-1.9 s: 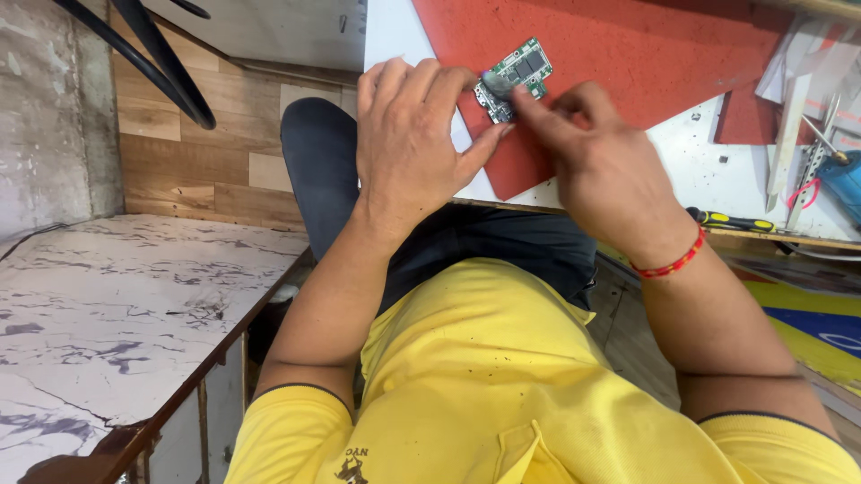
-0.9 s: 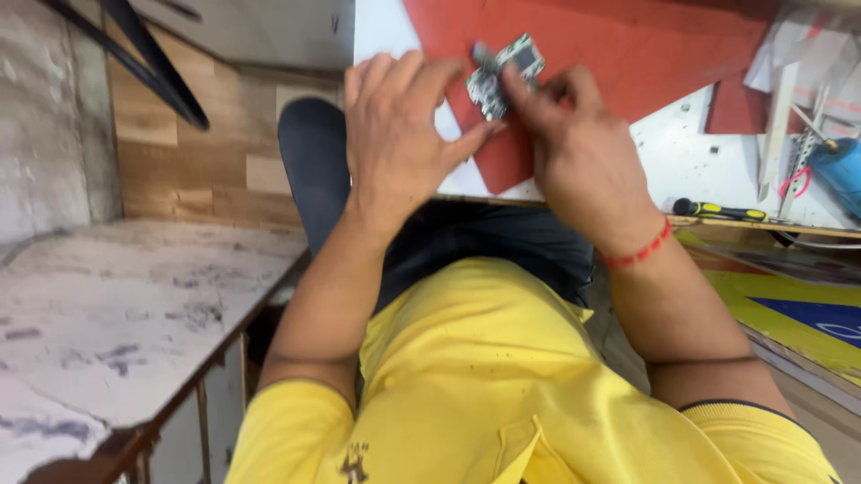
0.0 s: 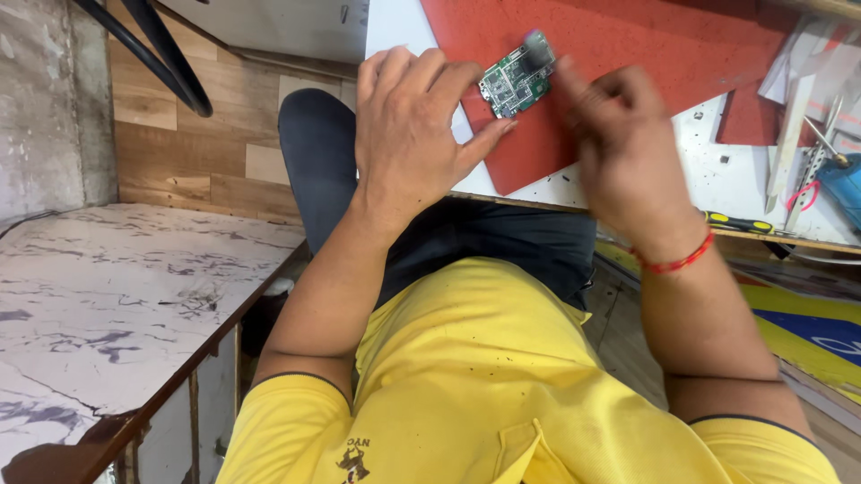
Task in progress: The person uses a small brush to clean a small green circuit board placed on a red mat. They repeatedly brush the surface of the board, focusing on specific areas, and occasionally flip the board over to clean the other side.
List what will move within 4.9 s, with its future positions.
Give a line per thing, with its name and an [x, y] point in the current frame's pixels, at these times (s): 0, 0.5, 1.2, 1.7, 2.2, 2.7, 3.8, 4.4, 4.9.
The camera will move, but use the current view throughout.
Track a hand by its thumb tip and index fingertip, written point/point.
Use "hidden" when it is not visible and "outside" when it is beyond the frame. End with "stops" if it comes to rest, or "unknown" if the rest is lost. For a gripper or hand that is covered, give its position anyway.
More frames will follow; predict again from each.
small green circuit board: [517, 78] [514, 91] [535, 85] [501, 64] [501, 64] [501, 64] [534, 93] [526, 85] [522, 80]
small cleaning brush: [541, 54] [522, 81] [552, 67] hidden hidden hidden [542, 100] [515, 107] [532, 72]
left hand: [510, 123]/[477, 75] [509, 121]/[484, 74] [523, 126]/[489, 77] [608, 357]/[603, 273] [597, 400]/[602, 318] [597, 362]/[601, 288] [503, 131]/[490, 77] [507, 136]/[483, 90] [503, 134]/[479, 91]
right hand: [585, 130]/[553, 78] [573, 129]/[537, 89] [592, 123]/[572, 60] [655, 201]/[676, 159] [670, 214]/[684, 183] [616, 211]/[618, 184] [566, 175]/[547, 114] [577, 163]/[535, 103] [579, 162]/[539, 96]

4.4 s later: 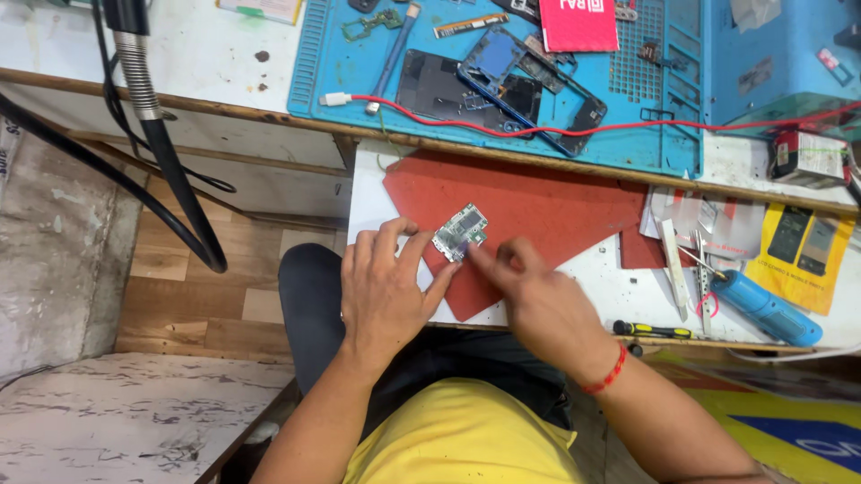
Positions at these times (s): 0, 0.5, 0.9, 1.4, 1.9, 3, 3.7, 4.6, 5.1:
small green circuit board: [460, 233] [456, 229] [458, 226] [457, 228] [455, 229] [475, 215] [473, 217] [466, 221] [457, 229]
small cleaning brush: [460, 242] [470, 216] [464, 218] [472, 207] [467, 220] [475, 210] [456, 235] [465, 241] [456, 237]
left hand: [454, 267]/[432, 233] [451, 265]/[429, 234] [451, 263]/[426, 235] [452, 264]/[425, 237] [451, 265]/[427, 238] [469, 249]/[438, 221] [466, 253]/[436, 208] [463, 261]/[433, 214] [455, 265]/[433, 226]
right hand: [516, 284]/[476, 239] [518, 283]/[478, 234] [517, 279]/[480, 231] [522, 266]/[489, 221] [518, 270]/[476, 234] [540, 241]/[492, 211] [534, 241]/[481, 219] [517, 281]/[471, 237] [509, 282]/[472, 236]

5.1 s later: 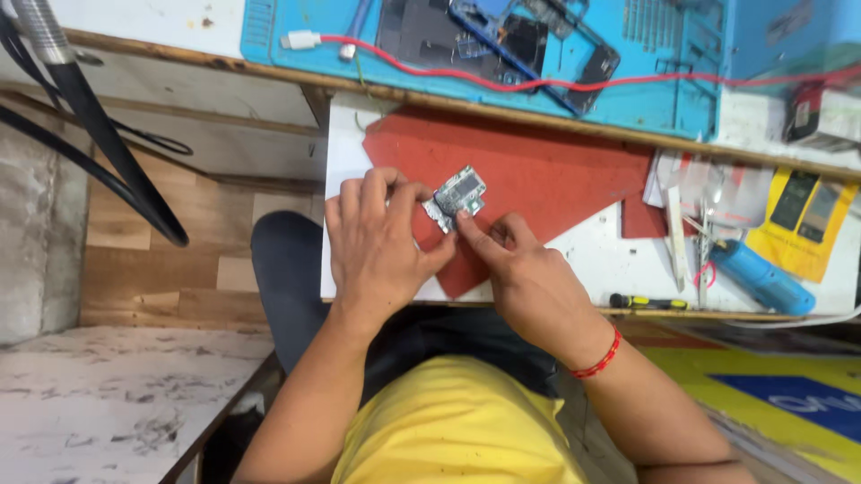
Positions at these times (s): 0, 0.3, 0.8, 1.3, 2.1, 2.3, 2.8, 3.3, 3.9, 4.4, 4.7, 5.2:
small cleaning brush: [451, 206] [459, 192] [465, 176] [465, 168] [452, 192] [461, 200] [450, 215] [451, 214] [451, 168] [437, 187] [438, 194] [454, 189]
right hand: [509, 253]/[468, 204] [506, 254]/[467, 204] [509, 237]/[469, 187] [516, 229]/[481, 182] [512, 244]/[473, 190] [519, 230]/[478, 182] [528, 241]/[472, 202] [521, 251]/[472, 207] [508, 215]/[472, 169] [501, 222]/[460, 179] [493, 237]/[458, 195] [500, 236]/[466, 193]

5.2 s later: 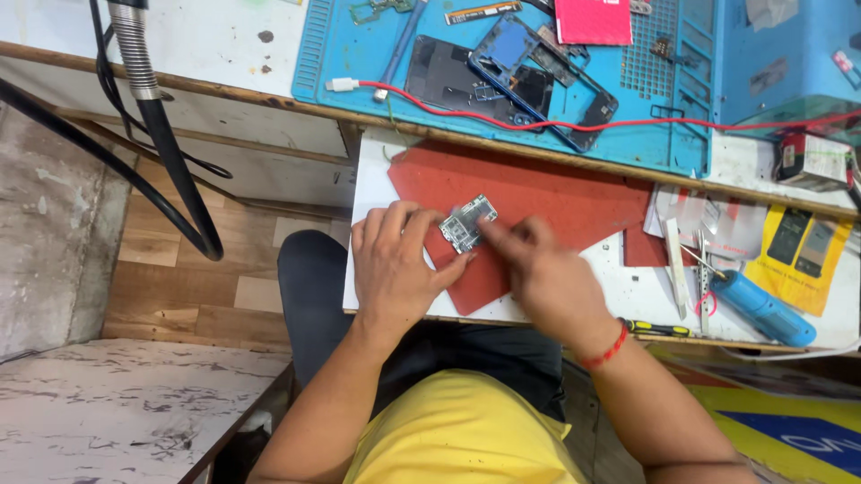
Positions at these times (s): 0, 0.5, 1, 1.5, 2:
small cleaning brush: [472, 219] [476, 218] [485, 203] [483, 198] [478, 206]
right hand: [514, 263]/[484, 223] [524, 266]/[491, 225] [527, 257]/[496, 214] stops

